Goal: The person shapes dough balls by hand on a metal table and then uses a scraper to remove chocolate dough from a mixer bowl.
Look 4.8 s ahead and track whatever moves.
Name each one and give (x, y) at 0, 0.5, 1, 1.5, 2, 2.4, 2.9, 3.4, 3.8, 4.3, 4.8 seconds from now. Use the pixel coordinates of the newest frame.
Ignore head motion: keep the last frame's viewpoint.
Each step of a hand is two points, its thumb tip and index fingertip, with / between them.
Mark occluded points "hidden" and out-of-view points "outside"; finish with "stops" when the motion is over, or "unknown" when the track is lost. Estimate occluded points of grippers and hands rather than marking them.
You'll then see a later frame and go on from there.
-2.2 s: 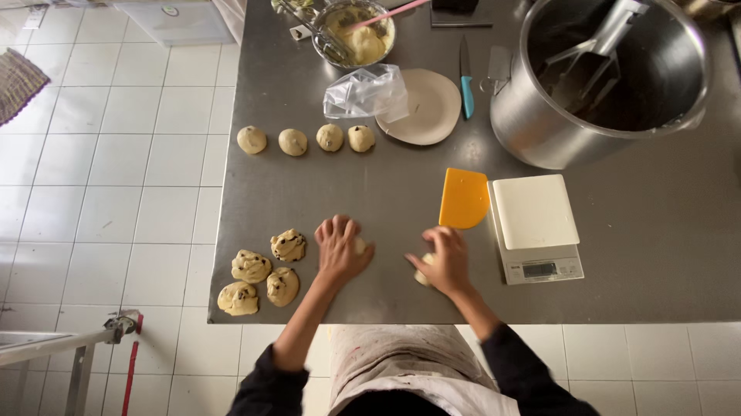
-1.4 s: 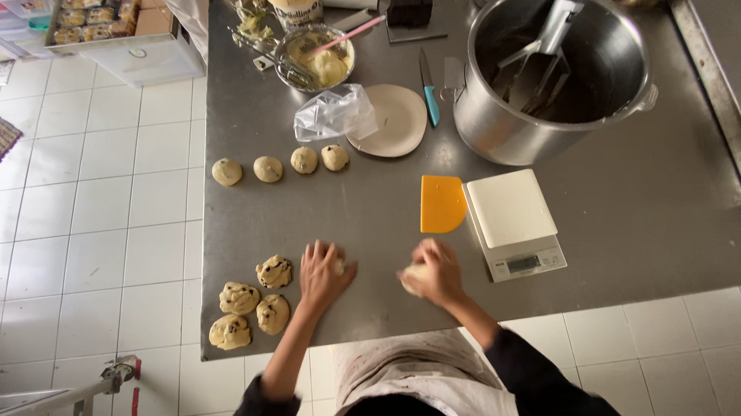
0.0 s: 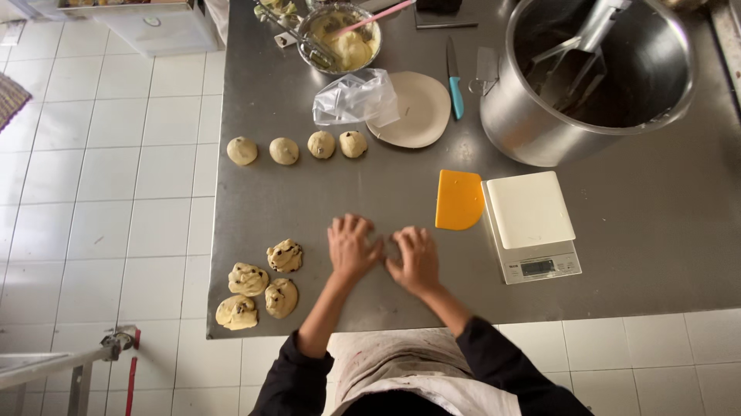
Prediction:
chocolate chip dough ball: (364, 243) (361, 259) (346, 265) (340, 252) (349, 232) (354, 236) (369, 246) (365, 259) (357, 264) (354, 265) (355, 291)
chocolate chip dough ball: (405, 257) (404, 283) (419, 283) (415, 269) (412, 253) (413, 253) (400, 261) (415, 283) (409, 288) (417, 274) (409, 293)
left hand: (382, 241)/(371, 231) (373, 261)/(366, 249) (357, 261)/(349, 245) (349, 246)/(341, 237) (367, 229)/(353, 216) (365, 237)/(354, 224) (380, 238)/(377, 234) (372, 261)/(363, 243) (366, 269)/(359, 252) (360, 276)/(356, 250) (364, 292)/(361, 261)
right hand: (390, 255)/(399, 237) (383, 289)/(390, 275) (403, 287)/(416, 264) (397, 249)/(408, 239) (392, 236)/(404, 228) (394, 244)/(406, 234) (383, 257)/(390, 252) (394, 291)/(400, 276) (385, 291)/(393, 276) (390, 285)/(406, 261) (384, 299)/(387, 278)

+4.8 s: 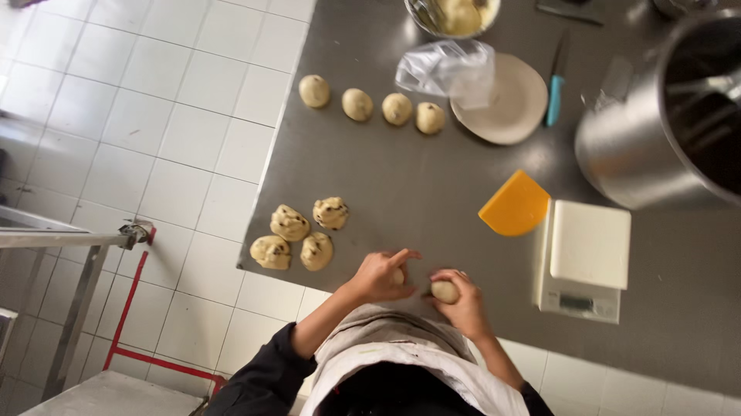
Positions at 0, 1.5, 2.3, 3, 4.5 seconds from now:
chocolate chip dough ball: (396, 276) (303, 123) stops
chocolate chip dough ball: (445, 291) (350, 137) stops
chocolate chip dough ball: (289, 222) (377, 260) (402, 268) (410, 228) (392, 261)
chocolate chip dough ball: (330, 213) (454, 274) (454, 286) (462, 249) (452, 294)
left hand: (413, 285)/(418, 254) (377, 256)/(373, 244) (420, 274)/(418, 260) (434, 233)/(425, 225) (410, 260)/(401, 253)
right hand: (428, 296)/(437, 277) (435, 264)/(454, 252) (442, 292)/(452, 280) (451, 247)/(467, 238) (439, 296)/(449, 293)

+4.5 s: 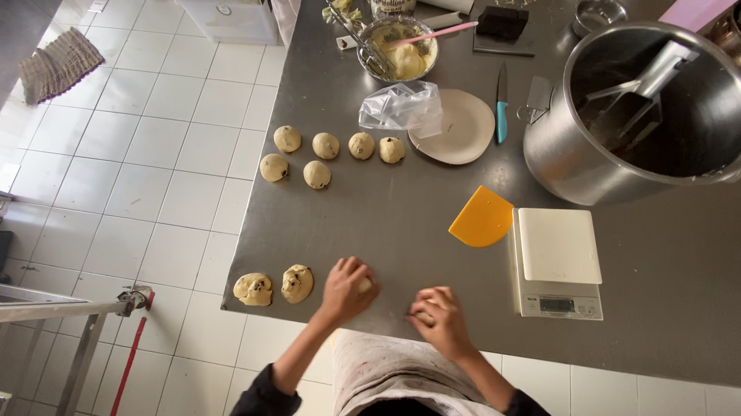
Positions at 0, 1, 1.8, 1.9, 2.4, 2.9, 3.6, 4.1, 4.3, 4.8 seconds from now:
chocolate chip dough ball: (362, 284) (355, 257) (355, 272) (355, 258) (364, 242) (375, 240) (372, 261) (361, 274) (381, 284) (364, 247)
chocolate chip dough ball: (426, 312) (435, 289) (436, 301) (438, 281) (430, 266) (421, 255) (423, 282) (428, 292) (416, 300) (431, 250)
left hand: (377, 280)/(368, 274) (368, 258)/(360, 253) (368, 272)/(363, 257) (364, 261)/(355, 245) (377, 242)/(366, 229) (389, 238)/(381, 227) (387, 272)/(372, 223) (365, 285)/(368, 235) (387, 289)/(391, 251) (373, 259)/(370, 203)
right hand: (409, 313)/(418, 309) (414, 288)/(424, 283) (417, 296)/(423, 288) (422, 273)/(434, 267) (414, 252)/(426, 244) (397, 252)/(409, 242) (392, 292)/(414, 249) (405, 295)/(413, 265) (394, 300)/(399, 282) (401, 247)/(412, 213)

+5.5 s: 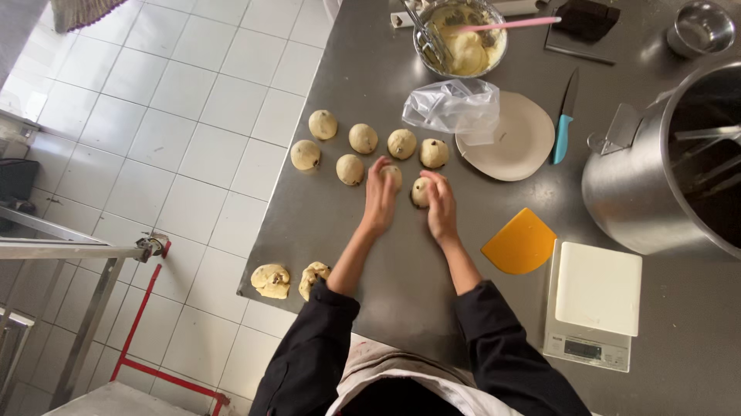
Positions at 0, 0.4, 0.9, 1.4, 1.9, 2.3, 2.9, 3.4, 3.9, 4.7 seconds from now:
chocolate chip dough ball: (271, 280) (271, 280) (288, 275) (392, 256) (394, 261) (399, 254) (381, 270) (381, 244) (397, 236) (384, 233)
chocolate chip dough ball: (313, 278) (313, 278) (353, 270) (442, 270) (423, 276) (428, 274) (464, 305) (459, 283) (441, 271) (438, 259)
left hand: (393, 174)/(383, 155) (361, 208)/(345, 179) (288, 263)/(279, 265) (413, 255)/(403, 251) (405, 267)/(404, 256) (415, 256)/(409, 243) (397, 281)/(390, 267) (395, 252)/(384, 237) (418, 246)/(411, 233) (404, 242)/(395, 229)
right hand: (431, 179)/(428, 165) (386, 216)/(395, 191) (332, 285)/(331, 266) (417, 263)/(431, 252) (409, 279)/(422, 262) (417, 275)/(429, 265) (445, 298)/(463, 295) (449, 277)/(465, 271) (429, 263)/(440, 254) (422, 260)/(439, 253)

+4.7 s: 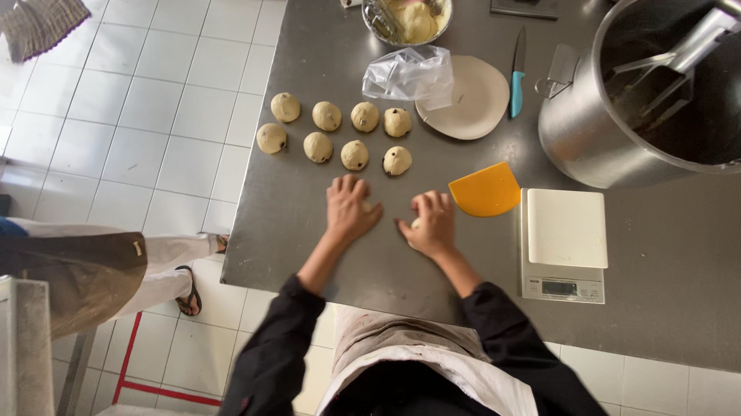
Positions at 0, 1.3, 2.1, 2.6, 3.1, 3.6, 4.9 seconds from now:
chocolate chip dough ball: (362, 207) (378, 225) (374, 247) (346, 237) (334, 245) (340, 253) hidden
chocolate chip dough ball: (419, 228) (407, 242) (410, 249) (441, 241) (446, 251) (435, 260) (309, 182)
left hand: (381, 211)/(370, 198) (392, 223)/(392, 210) (385, 252)/(385, 231) (368, 240)/(354, 209) (343, 249)/(338, 227) (352, 265)/(344, 225) (285, 156)/(281, 131)
right hand: (400, 225)/(416, 215) (387, 244)/(399, 218) (390, 255)/(394, 228) (431, 236)/(436, 204) (421, 244)/(434, 227) (405, 263)/(412, 237) (498, 176)/(528, 156)

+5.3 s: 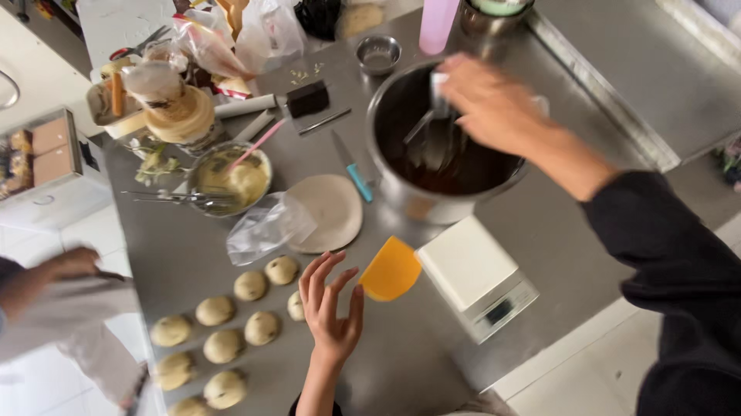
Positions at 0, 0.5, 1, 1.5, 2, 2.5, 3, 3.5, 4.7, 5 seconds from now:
orange dough scraper: (390, 269) (390, 269) (390, 269) (390, 269) (405, 251) (467, 143) (425, 211) (433, 212) (484, 104) (607, 129)
metal mixer paddle: (438, 121) (447, 151) (464, 156) (445, 138) (485, 98) (452, 124) (438, 131) (438, 91) (426, 80) (384, 109)
left hand: (357, 284)/(354, 270) (460, 196)/(447, 197) (465, 199)/(461, 202) (409, 233)/(384, 229) (426, 255)/(405, 254) (462, 116)/(421, 110) (453, 112)/(431, 131) (445, 56)/(424, 78) (335, 48)/(371, 75) (281, 126)/(333, 116)
right hand: (467, 124)/(449, 91) (454, 149)/(449, 140) (491, 144)/(476, 141) (457, 129)/(438, 122) (478, 183)/(463, 161) (521, 129)/(506, 122) (439, 191)/(435, 194) (456, 178)/(438, 192) (518, 99)/(506, 77) (613, 136)/(639, 120)

